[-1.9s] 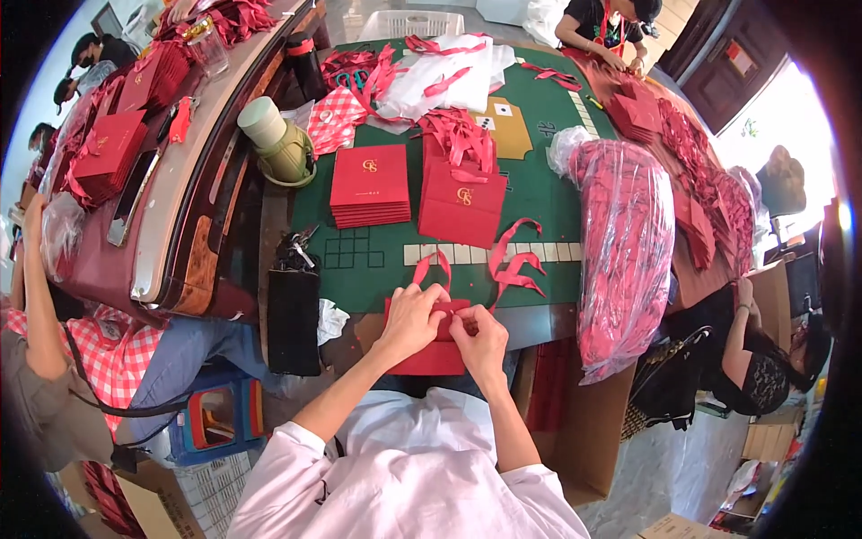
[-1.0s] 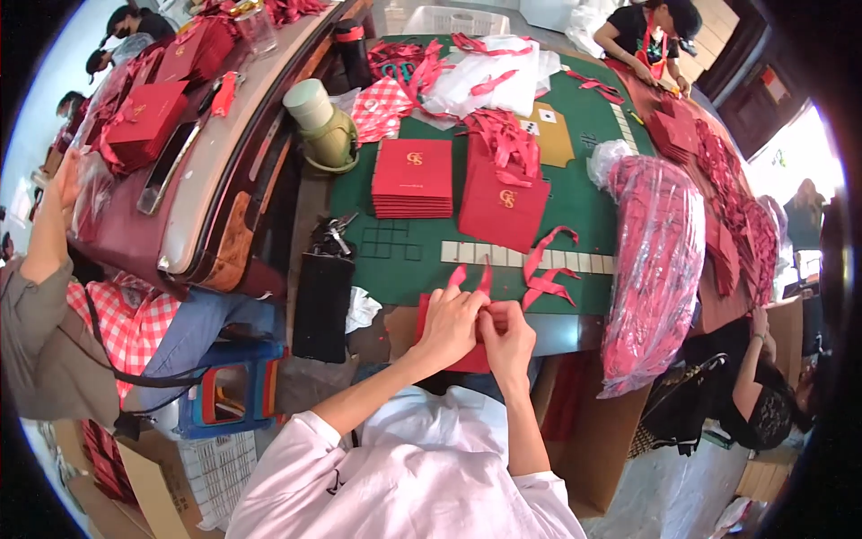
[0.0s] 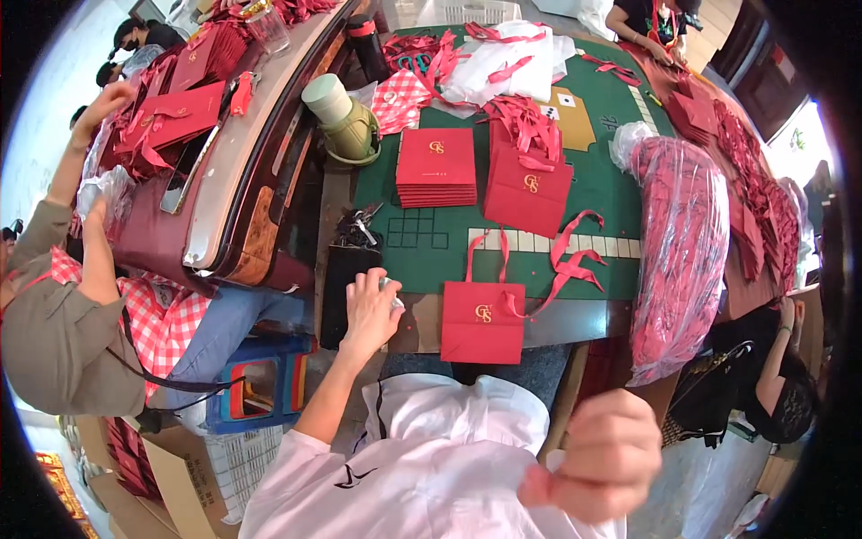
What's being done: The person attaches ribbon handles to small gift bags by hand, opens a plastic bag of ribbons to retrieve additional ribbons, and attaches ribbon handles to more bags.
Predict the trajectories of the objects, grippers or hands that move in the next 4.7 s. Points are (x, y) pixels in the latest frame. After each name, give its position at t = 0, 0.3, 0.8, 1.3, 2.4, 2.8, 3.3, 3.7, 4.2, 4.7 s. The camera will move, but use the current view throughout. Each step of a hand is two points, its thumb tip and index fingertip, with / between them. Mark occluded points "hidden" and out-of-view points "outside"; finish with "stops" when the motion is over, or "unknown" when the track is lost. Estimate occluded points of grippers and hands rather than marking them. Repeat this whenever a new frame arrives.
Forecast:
crumpled white tissue: (393, 299) (433, 334) (536, 417) (572, 490) (530, 493) (461, 390) (424, 331) (409, 307) (381, 288) (389, 302)
left hand: (398, 306)/(399, 284) (408, 297)/(403, 292) (405, 306)/(404, 297) (428, 334)/(431, 331) (413, 327)/(417, 322) (404, 323)/(407, 319) (383, 311)/(369, 290) (381, 319)/(340, 271) (369, 316)/(337, 272) (370, 316)/(340, 275)
right hand: (515, 460)/(549, 479) (430, 343)/(440, 307) (508, 422)/(511, 390) outside (523, 516)/(550, 505) (469, 525)/(487, 515) (443, 408)/(439, 377) (412, 300)/(416, 293) (384, 288)/(396, 272) (475, 308)/(478, 301)

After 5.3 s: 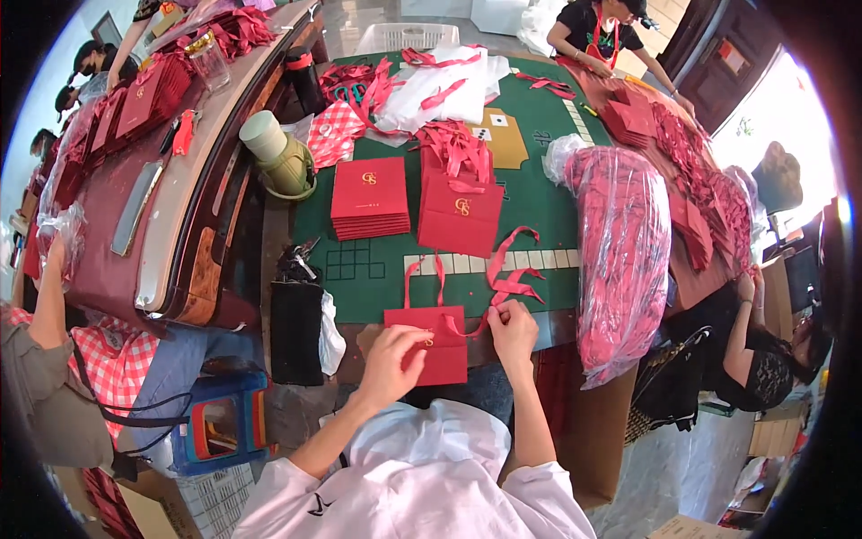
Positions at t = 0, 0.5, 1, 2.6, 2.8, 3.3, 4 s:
red gift bag with gold logo: (428, 345) (428, 345) (428, 345) (418, 356) (417, 358) (427, 361) (434, 370)
red ribbon: (505, 290) (457, 341) (444, 342) (415, 322) (415, 323) (422, 378) (429, 387)
left hand: (422, 352)/(427, 336) (461, 348)/(465, 350) (440, 362)/(441, 364) (402, 335)/(406, 326) (406, 333)/(408, 326) (424, 346)/(418, 340) (427, 346)/(420, 341)
right hand: (492, 308)/(501, 315) (445, 391)/(450, 385) (455, 345)/(451, 345) (416, 334)/(422, 339) (415, 334)/(422, 336) (432, 331)/(432, 331) (462, 314)/(468, 314)

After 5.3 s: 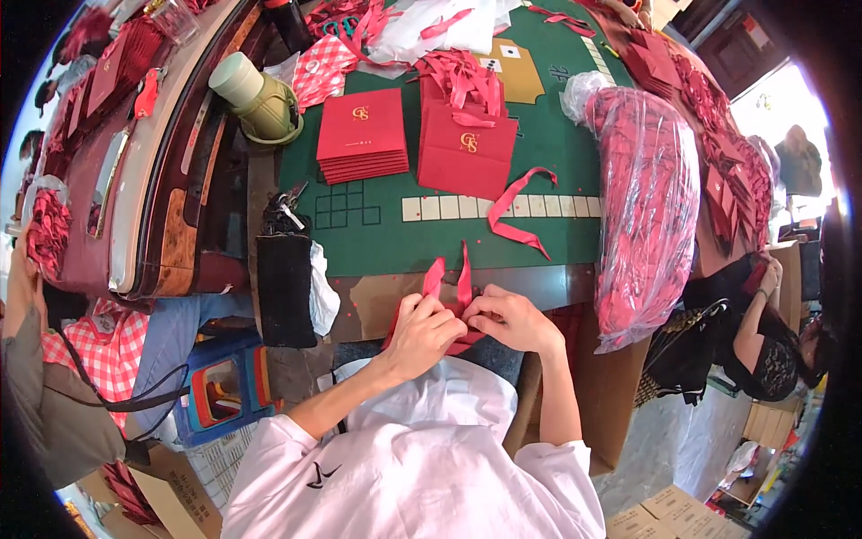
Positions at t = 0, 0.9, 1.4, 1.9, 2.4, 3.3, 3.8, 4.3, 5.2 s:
red gift bag with gold logo: (444, 327) (444, 331) (442, 332) (454, 328) (470, 311) (469, 164) stops
red ribbon: hidden (443, 353) (440, 354) (454, 344) (498, 282) (472, 120) (474, 128) stops
left hand: (458, 334)/(458, 333) (442, 300)/(430, 291) (430, 317)/(414, 313) (451, 306)/(443, 305) (460, 337)/(445, 277) (442, 170)/(437, 145) (420, 157)/(395, 133) (335, 146)/(318, 153) (349, 159)/(325, 166)
right hand: (476, 320)/(473, 316) (469, 281)/(472, 281) (465, 279)/(469, 281) (459, 295)/(460, 290) (525, 255)/(521, 266) (531, 259)/(533, 251) (530, 261)/(532, 253) (498, 249)/(498, 233) (377, 189)/(405, 149)

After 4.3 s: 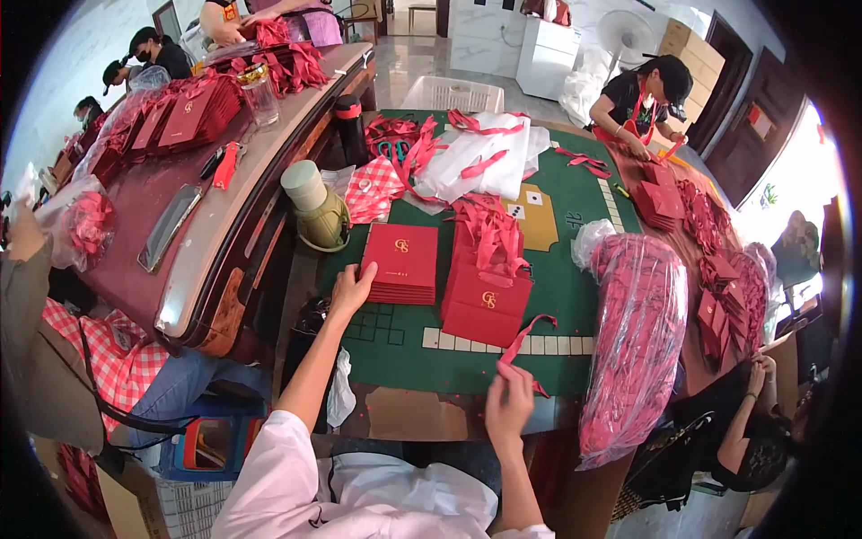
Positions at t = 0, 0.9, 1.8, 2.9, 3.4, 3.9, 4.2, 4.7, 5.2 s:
red gift bag with gold logo: (400, 255) (397, 259) (391, 340) (397, 345) (397, 345) (398, 348) (410, 364) (452, 446) (465, 442)
stack of flat red gift bags: (399, 267) (399, 271) (394, 353) (397, 360) stops
red ribbon: (509, 356) (508, 358) (508, 358) (483, 389) (484, 386) (499, 391) (504, 388) stops
left hand: (374, 265)/(356, 265) (384, 279)/(361, 279) (370, 358)/(354, 339) (473, 416)/(478, 417) (407, 328)/(403, 300) (406, 329)/(404, 307) (419, 344)/(416, 329) (463, 425)/(471, 414) (462, 429)/(476, 418)
right hand: (500, 379)/(502, 366) (403, 311)/(434, 282) (479, 405)/(487, 392) (482, 418)/(484, 413) (496, 426)/(493, 421) (499, 436)/(505, 430) (494, 436)/(494, 429) (485, 432)/(488, 428) (482, 429)/(487, 429)

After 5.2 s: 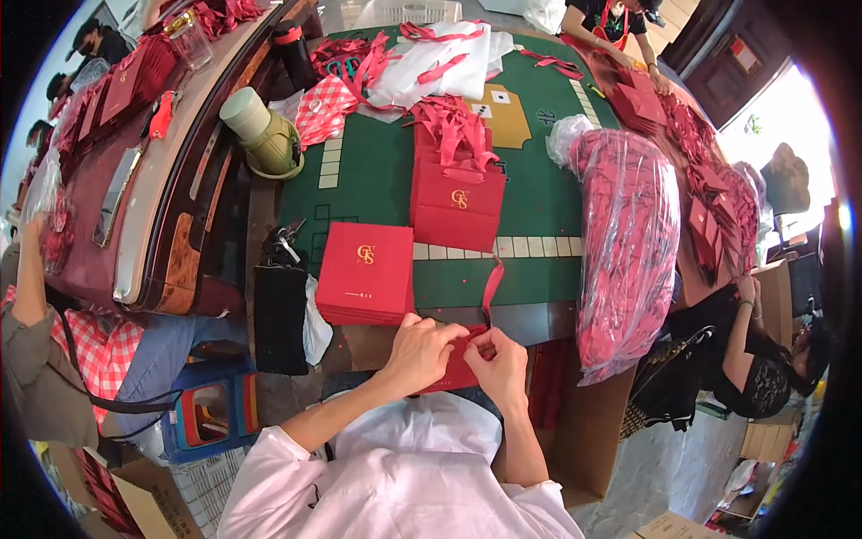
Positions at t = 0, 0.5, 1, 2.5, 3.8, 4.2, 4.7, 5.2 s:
red gift bag with gold logo: (454, 362) (452, 368) (450, 373) (443, 379) (467, 335) (467, 335) (467, 335) (467, 345)
red ribbon: (489, 292) (487, 295) (490, 297) (474, 345) (503, 307) (502, 317) (498, 319) (505, 320)
left hand: (448, 348)/(462, 334) (452, 348)/(466, 335) (459, 351)/(465, 341) (453, 353)/(444, 344) (475, 337)/(475, 322) (455, 348)/(458, 335) (444, 344)/(445, 329) (445, 328)/(450, 308)
right hand: (471, 346)/(476, 346) (474, 346)/(478, 346) (476, 349)/(484, 337) (491, 335)/(470, 340) (482, 347)/(489, 330) (471, 360)/(480, 341) (460, 350)/(465, 344) (463, 331)/(469, 329)

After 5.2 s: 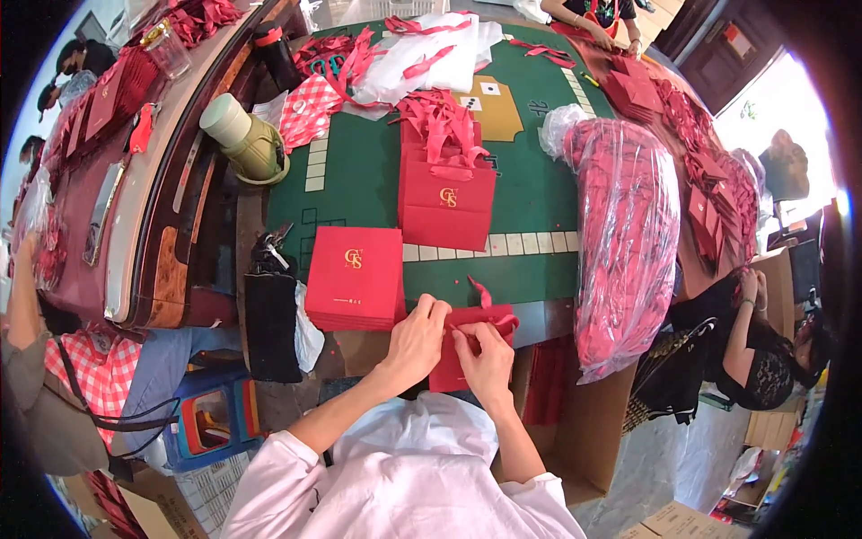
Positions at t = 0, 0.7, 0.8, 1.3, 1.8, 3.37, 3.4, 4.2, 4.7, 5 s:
red gift bag with gold logo: (462, 348) (468, 346) (468, 345) (468, 355) (464, 364) (460, 366) (460, 366) (469, 362) (464, 380) (453, 353)
red ribbon: (501, 321) (502, 325) (501, 326) (486, 315) (472, 369) (476, 365) (476, 365) (494, 339) (501, 299) (471, 285)
left hand: (440, 330)/(444, 310) (441, 336)/(446, 326) (441, 337)/(446, 327) (451, 341)/(449, 332) (454, 356)/(456, 352) (467, 319)/(467, 308) (467, 320)/(467, 309) (462, 365)/(457, 323) (450, 385)/(446, 346) (447, 357)/(434, 321)
right hand: (458, 334)/(464, 331) (455, 339)/(463, 341) (455, 340)/(462, 343) (458, 350)/(466, 339) (466, 337)/(461, 337) (478, 308)/(476, 303) (478, 307)/(476, 302) (508, 297)/(503, 300) (513, 271)/(512, 267) (475, 311)/(475, 292)

